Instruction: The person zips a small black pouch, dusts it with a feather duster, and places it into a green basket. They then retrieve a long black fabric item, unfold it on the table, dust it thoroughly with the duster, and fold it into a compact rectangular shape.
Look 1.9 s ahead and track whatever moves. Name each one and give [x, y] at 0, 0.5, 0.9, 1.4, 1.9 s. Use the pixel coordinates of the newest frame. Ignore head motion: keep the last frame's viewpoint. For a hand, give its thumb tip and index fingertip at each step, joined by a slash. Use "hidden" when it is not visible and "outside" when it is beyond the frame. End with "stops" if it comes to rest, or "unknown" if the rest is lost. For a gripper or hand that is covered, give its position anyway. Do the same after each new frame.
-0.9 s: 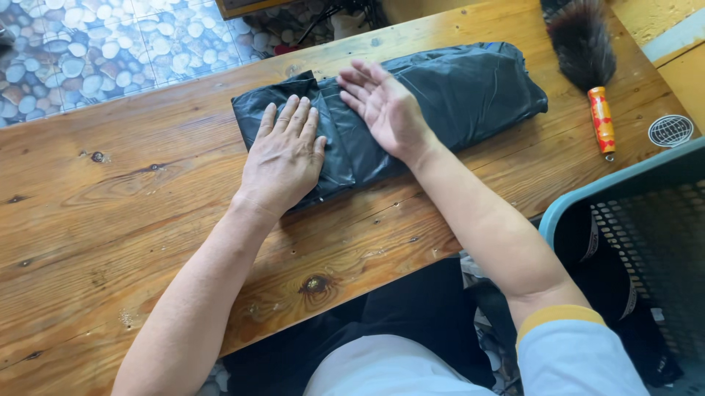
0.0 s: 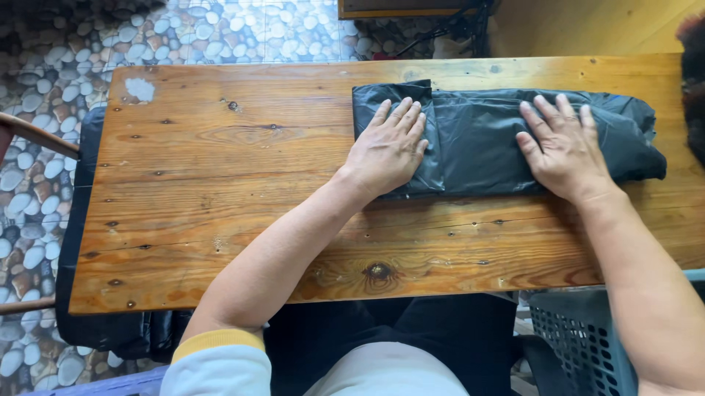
right hand: [519, 136]/[523, 106] [569, 125]/[575, 103] [584, 125]/[594, 98] [601, 122]/[619, 99] outside

